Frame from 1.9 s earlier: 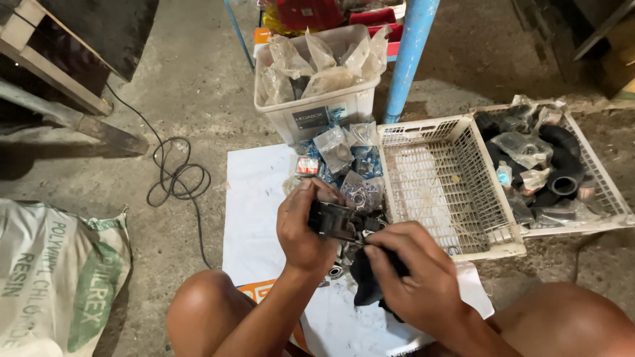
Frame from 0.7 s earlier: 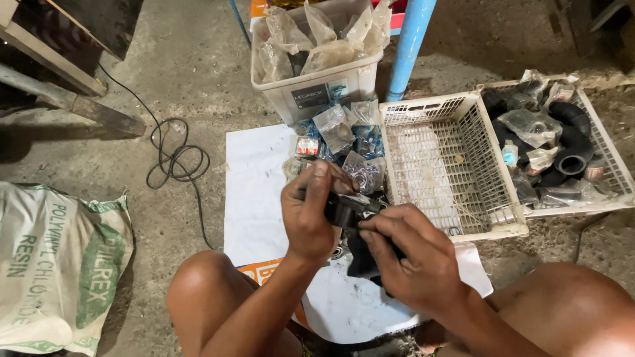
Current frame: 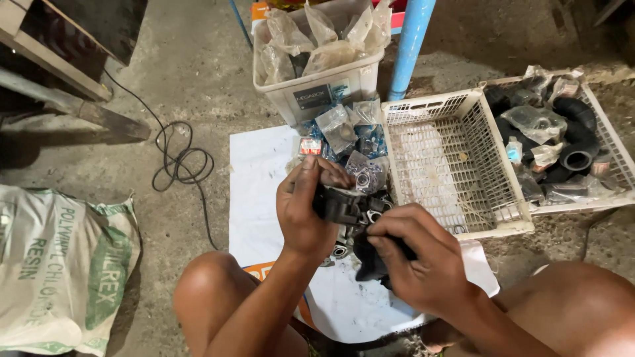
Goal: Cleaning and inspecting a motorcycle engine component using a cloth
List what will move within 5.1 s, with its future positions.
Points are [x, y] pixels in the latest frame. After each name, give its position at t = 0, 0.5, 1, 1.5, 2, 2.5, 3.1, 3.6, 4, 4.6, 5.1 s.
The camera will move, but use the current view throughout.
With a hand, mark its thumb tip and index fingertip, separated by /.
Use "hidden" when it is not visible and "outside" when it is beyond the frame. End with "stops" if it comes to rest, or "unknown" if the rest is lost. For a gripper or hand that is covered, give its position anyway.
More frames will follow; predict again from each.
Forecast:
black intake manifold with metal flange: [340, 205] [350, 202] [353, 203] [353, 203] [353, 200] [351, 199] [354, 203] stops
black cloth: [374, 258] [377, 252] [375, 247] [369, 257] [365, 250] [369, 262] [373, 257] [368, 260] [378, 254] [371, 266] [365, 269]
left hand: [309, 161]/[329, 183] [351, 176]/[352, 184] [350, 175]/[350, 185] [346, 176]/[347, 186] [339, 170]/[342, 182] [339, 172]/[339, 182] [339, 182]/[347, 180] [370, 210]/[352, 195] [364, 209]/[348, 194] [364, 205]/[350, 199] [327, 183]/[351, 192]
right hand: [372, 240]/[373, 232] [367, 234]/[371, 215] [370, 226]/[372, 209] [371, 226]/[373, 211] [370, 220]/[368, 207] [368, 222]/[364, 209] [373, 227]/[376, 217] [383, 231]/[381, 227] [382, 227]/[380, 218] [378, 235]/[377, 229] [367, 229]/[368, 223]

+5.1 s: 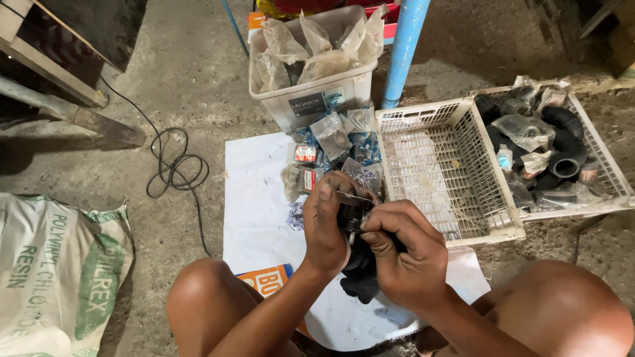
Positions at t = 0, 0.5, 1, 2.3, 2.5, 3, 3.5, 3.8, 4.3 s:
black intake manifold with metal flange: [351, 212] [340, 200] [336, 198] [353, 206] [358, 206] [360, 209] [368, 212] [373, 220] [347, 193]
black cloth: [362, 272] [361, 249] [362, 264] [385, 260] [386, 254] [378, 272] [385, 253] [387, 259] [366, 256]
left hand: [326, 187]/[348, 197] [311, 170]/[340, 188] [303, 166]/[339, 170] [324, 189]/[361, 177] [333, 185]/[363, 175] [340, 187]/[363, 183] [358, 189]/[376, 187] [367, 194]/[382, 195] [324, 168]/[353, 164]
right hand: [365, 233]/[365, 227] [368, 233]/[357, 219] [371, 227]/[374, 217] [382, 225]/[388, 206] [386, 223]/[388, 212] [385, 227]/[391, 217] [388, 226]/[394, 217] [390, 221]/[398, 215] [383, 226]/[388, 217]

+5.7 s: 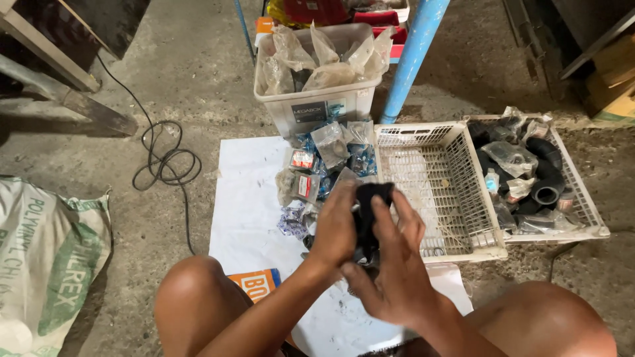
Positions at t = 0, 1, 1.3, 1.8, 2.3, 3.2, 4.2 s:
black intake manifold with metal flange: [359, 216] [361, 207] [369, 215] [376, 223] [378, 214] [379, 217] [363, 215]
black cloth: [372, 213] [375, 241] [381, 248] [370, 285] [382, 249] [391, 264] [364, 276]
left hand: [345, 187]/[361, 182] [368, 199]/[357, 194] [376, 209]/[364, 203] [381, 223]/[394, 206] [384, 217]/[391, 183] [392, 247]/[399, 200] [377, 203]/[358, 212]
right hand: [345, 267]/[374, 207] [394, 226]/[390, 227] [396, 234]/[383, 241] [388, 257]/[380, 251] [392, 228]/[389, 218] [413, 222]/[404, 246] [369, 265]/[356, 269]

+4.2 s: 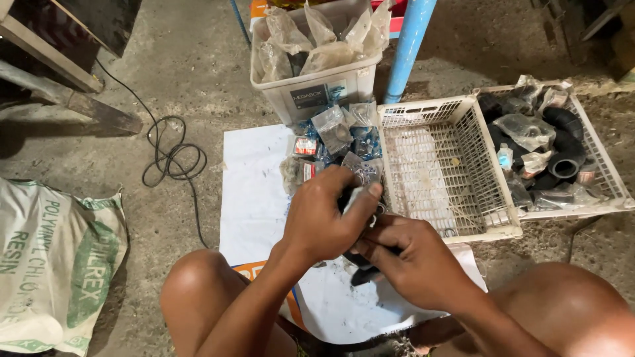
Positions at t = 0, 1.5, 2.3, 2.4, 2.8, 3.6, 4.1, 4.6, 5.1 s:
black intake manifold with metal flange: [359, 203] [368, 191] [368, 196] [358, 190] [340, 171] [355, 185] [377, 215] [393, 224] [358, 205]
black cloth: [365, 266] [421, 206] [424, 232] [422, 227] [415, 224] [383, 245] [386, 264] [394, 263] [391, 245]
left hand: [373, 190]/[355, 201] [348, 188]/[372, 155] [352, 211]/[348, 167] [346, 197]/[346, 173] [309, 167]/[322, 190] [347, 194]/[324, 181] [410, 236]/[375, 183] [416, 239]/[392, 200] [381, 215]/[375, 165]
right hand: [369, 254]/[357, 259] [455, 210]/[490, 189] [468, 212]/[451, 212] [462, 213]/[450, 219] [463, 212]/[449, 213] [406, 246]/[385, 241] [453, 182]/[377, 177] [453, 180]/[378, 188] [380, 282]/[373, 259]

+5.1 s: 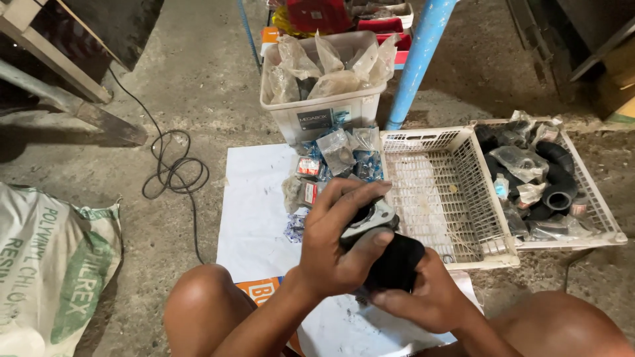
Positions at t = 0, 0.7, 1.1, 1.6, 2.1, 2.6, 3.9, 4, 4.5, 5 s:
black intake manifold with metal flange: [369, 222] [391, 242] [379, 241] [358, 210] [365, 187] [376, 214] [396, 258] [399, 254] [352, 230] [311, 180]
black cloth: [395, 263] [391, 305] [381, 288] [385, 234] [395, 241] [414, 226] [420, 196] [412, 193] [414, 220] [376, 229]
left hand: [391, 233]/[385, 185] [417, 273]/[400, 198] [405, 263]/[396, 215] [349, 176]/[364, 198] [354, 192]/[364, 167] [396, 248]/[388, 179] [404, 294]/[421, 240] [403, 288]/[419, 227] [343, 247]/[378, 222] [314, 177]/[320, 159]
right hand: [384, 299]/[377, 276] [445, 284]/[403, 250] [403, 302]/[395, 276] [393, 253]/[394, 249] [396, 257]/[398, 235] [408, 270]/[388, 229] [475, 213]/[430, 164] [466, 216]/[429, 165] [432, 207]/[451, 176] [442, 227]/[413, 221]

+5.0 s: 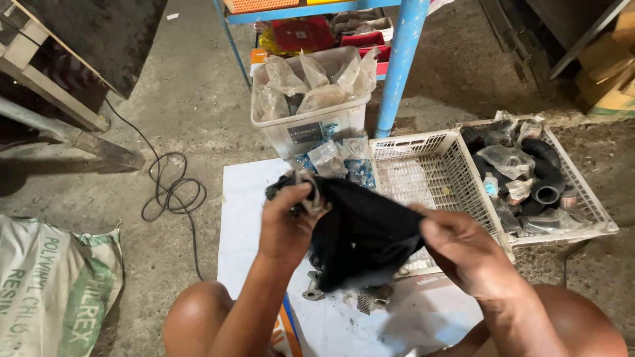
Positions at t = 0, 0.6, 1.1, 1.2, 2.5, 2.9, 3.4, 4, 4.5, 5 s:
black intake manifold with metal flange: [300, 193] [343, 186] [343, 210] [346, 211] [355, 215] [365, 228] [373, 241] [372, 240] [348, 217] [350, 213]
black cloth: [361, 236] [392, 241] [365, 268] [369, 269] [359, 260] [374, 256] [378, 285] [380, 255] [382, 268] [352, 265]
left hand: [302, 191]/[308, 174] [336, 191]/[351, 183] [348, 206]/[355, 189] [358, 211]/[355, 194] [342, 206]/[355, 192] [354, 214]/[366, 207] [374, 235]/[382, 223] [361, 214]/[377, 213] [328, 188]/[350, 193] [320, 193]/[345, 190]
right hand: [422, 231]/[395, 227] [396, 246]/[388, 210] [355, 270]/[360, 234] [352, 272]/[360, 217] [350, 274]/[362, 216] [379, 238]/[387, 226] [392, 236]/[386, 252] [394, 230]/[395, 228] [404, 249]/[412, 234] [353, 278]/[349, 256]

